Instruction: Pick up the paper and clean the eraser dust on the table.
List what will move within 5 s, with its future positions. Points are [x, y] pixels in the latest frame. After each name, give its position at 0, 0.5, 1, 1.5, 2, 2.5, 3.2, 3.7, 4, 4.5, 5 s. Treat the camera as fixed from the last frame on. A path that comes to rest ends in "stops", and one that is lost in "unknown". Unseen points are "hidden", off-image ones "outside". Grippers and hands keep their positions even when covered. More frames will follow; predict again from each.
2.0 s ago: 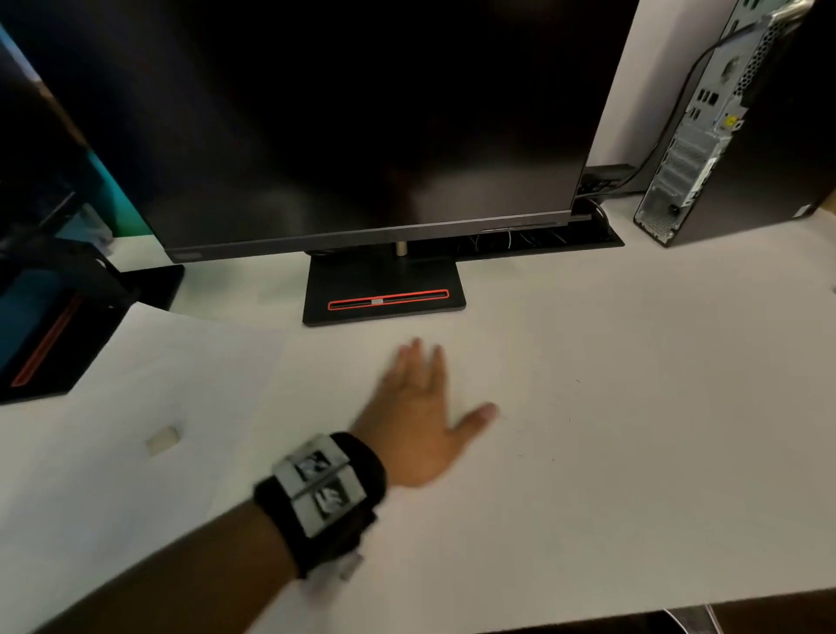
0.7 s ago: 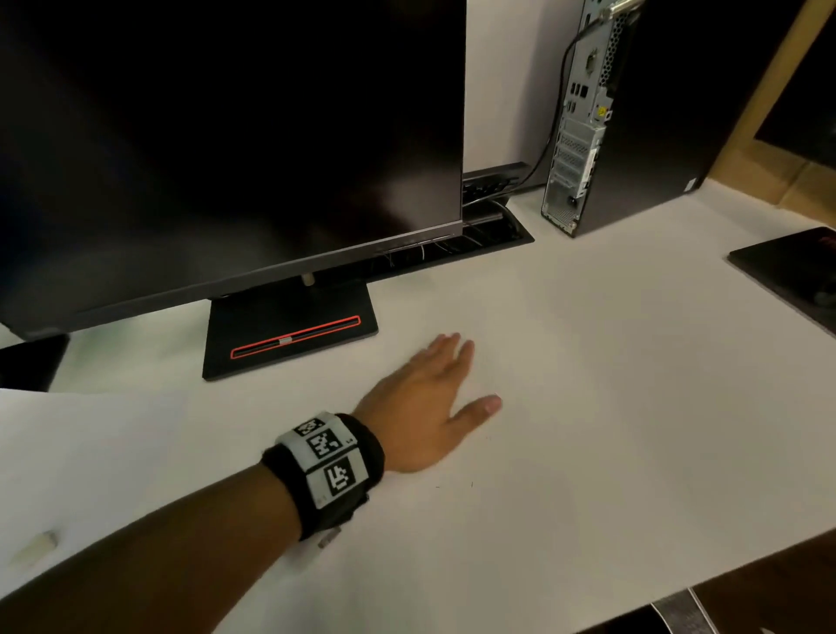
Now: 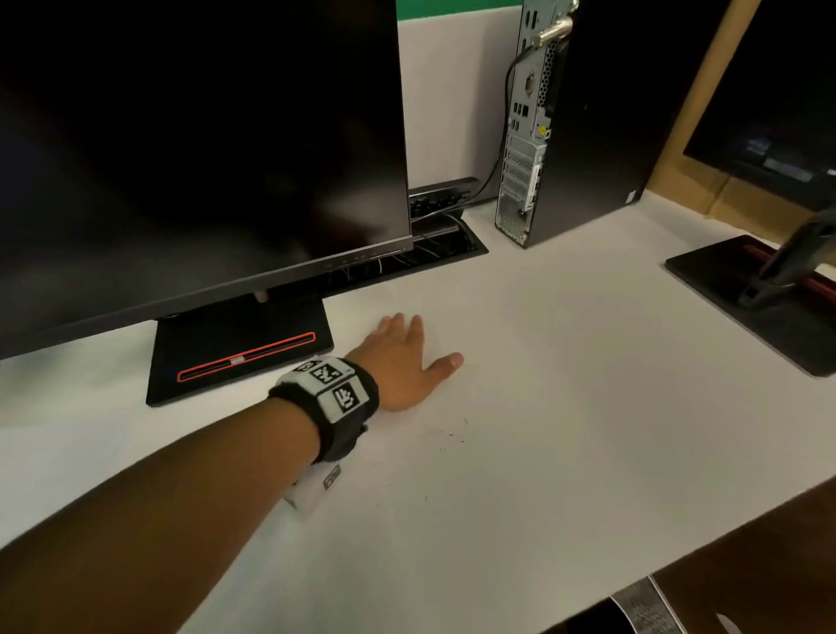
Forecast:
dark eraser dust: [457, 434] [457, 434] [457, 434] [474, 442] [492, 450] stops

